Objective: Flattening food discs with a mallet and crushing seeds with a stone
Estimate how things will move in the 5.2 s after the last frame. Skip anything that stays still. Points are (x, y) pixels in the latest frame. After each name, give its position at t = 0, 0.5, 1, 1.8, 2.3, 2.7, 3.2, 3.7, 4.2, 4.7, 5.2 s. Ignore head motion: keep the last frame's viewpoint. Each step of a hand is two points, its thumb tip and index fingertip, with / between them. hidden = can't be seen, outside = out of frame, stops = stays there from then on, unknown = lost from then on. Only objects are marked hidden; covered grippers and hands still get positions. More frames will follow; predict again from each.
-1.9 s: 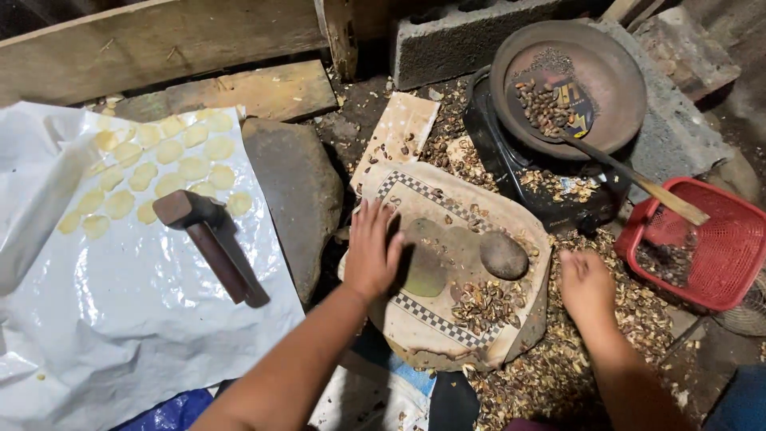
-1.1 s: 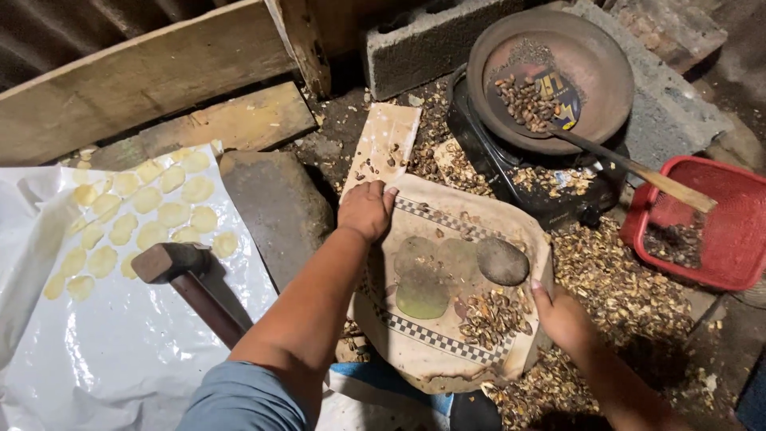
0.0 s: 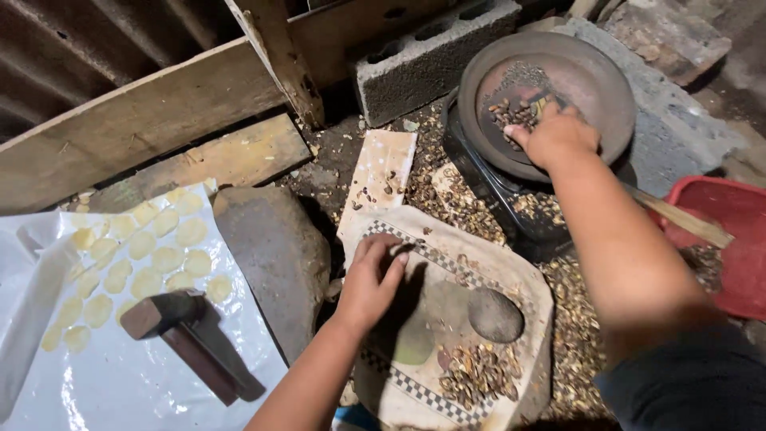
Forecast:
round grey stone: (494, 315) (494, 315) (494, 315) (462, 333) (436, 325) (428, 324) (427, 314) (431, 336) (425, 320) (429, 326) (412, 308)
handful of seeds: hidden (519, 122) (385, 319) (399, 376) (370, 373) (388, 370) (384, 379) (378, 388) (394, 394) stops
left hand: (406, 258)/(401, 243) (405, 265)/(407, 251) (388, 265)/(414, 261) (430, 317)/(426, 311) (414, 321)/(410, 309) (424, 316)/(415, 303) (403, 323)/(402, 310) (409, 316)/(406, 308) (401, 325)/(403, 311) (414, 310)/(403, 300) (400, 320)/(394, 307)
right hand: (515, 125)/(551, 102) (511, 131)/(518, 126) (431, 278)/(431, 257) (468, 329)/(470, 294) (443, 323)/(449, 290) (437, 323)/(442, 291) (435, 307)/(444, 280) (434, 337)/(433, 304) (427, 316)/(430, 282) (429, 322)/(428, 288) (414, 304)/(415, 276)

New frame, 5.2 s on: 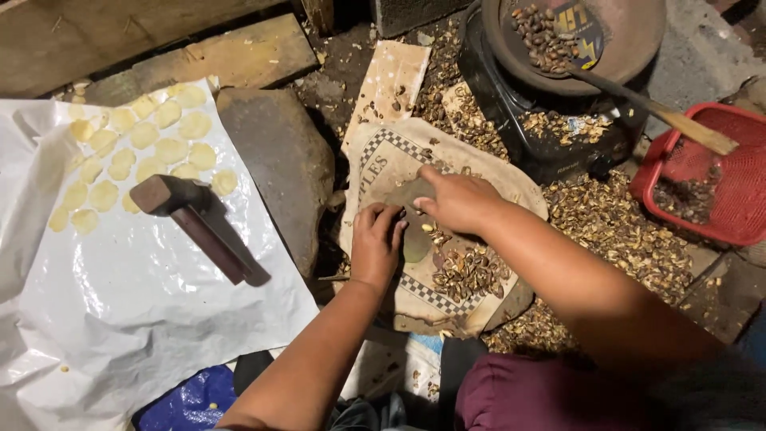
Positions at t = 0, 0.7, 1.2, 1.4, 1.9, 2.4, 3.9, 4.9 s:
round grey stone: (424, 193) (419, 212) (415, 200) (396, 196) (403, 202) (493, 215) hidden (506, 220)
left hand: (405, 221)/(400, 209) (400, 231)/(394, 214) (396, 214)/(387, 187) (392, 219)/(377, 192) (415, 235)/(382, 200) (418, 235)/(385, 199) (420, 237)/(392, 203) (392, 209)/(401, 199)
right hand: (421, 203)/(423, 180) (413, 224)/(408, 196) (414, 225)/(415, 198) (401, 212)/(401, 181) (401, 216)/(402, 189) (484, 240)/(483, 198) (460, 213)/(462, 207) (450, 232)/(442, 228)

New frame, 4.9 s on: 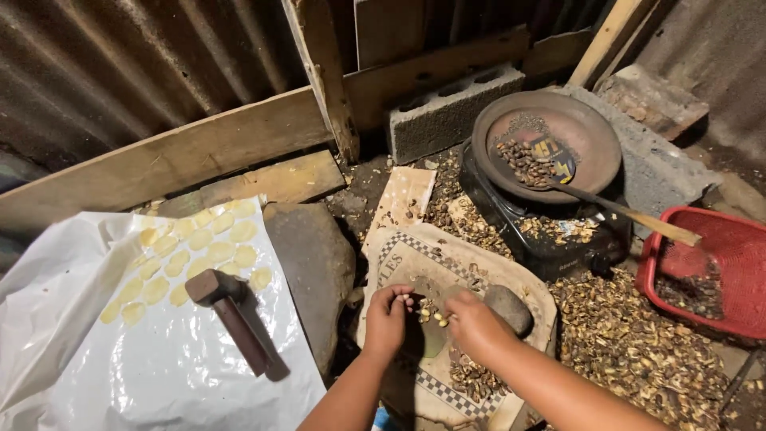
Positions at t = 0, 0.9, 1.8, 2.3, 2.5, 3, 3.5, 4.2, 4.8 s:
square-headed brown mallet: (224, 303) (224, 303) (224, 303) (224, 303) (224, 303) (224, 303) (224, 303) (224, 303) (195, 258)
handful of seeds: (431, 312) (425, 313) (410, 324) (416, 318) (416, 322) (418, 332) (420, 344) hidden hidden
left hand: (400, 300)/(408, 291) (409, 312)/(408, 310) (396, 301)/(421, 296) (410, 311)/(419, 307) (429, 309)/(432, 298) (430, 323)/(443, 290) (417, 317)/(427, 319) (112, 310)/(122, 301) (159, 316)/(159, 311)
right hand: (455, 321)/(447, 318) (436, 314)/(437, 309) (459, 324)/(461, 322) (451, 324)/(444, 329) (442, 309)/(437, 324) (441, 321)/(437, 326) (418, 332)/(410, 326) (378, 315)/(384, 312) (187, 279)/(224, 265)

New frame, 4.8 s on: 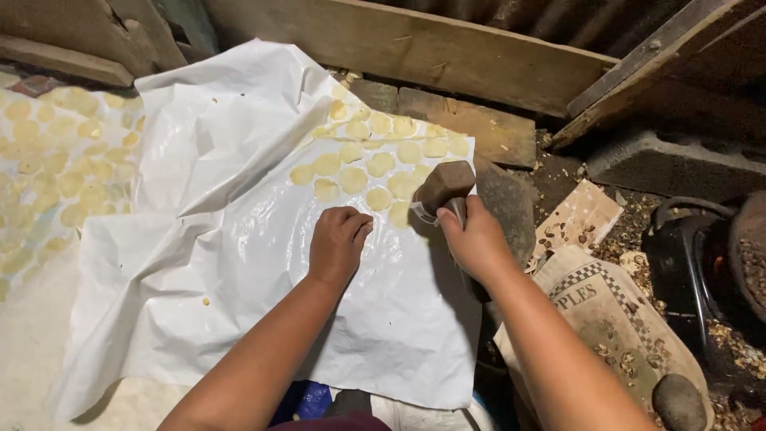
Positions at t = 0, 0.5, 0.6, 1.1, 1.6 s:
square-headed brown mallet: (446, 195) (441, 182) (390, 216) (388, 223) (397, 209)
handful of seeds: hidden (373, 227) (369, 227) (349, 227) hidden
left hand: (372, 227)/(372, 221) (367, 230)/(365, 223) (351, 228)/(353, 222) stops
right hand: (438, 216)/(460, 215) (415, 223)/(429, 227) (391, 237)/(411, 236) (388, 242)/(410, 235) (396, 240)/(412, 236)

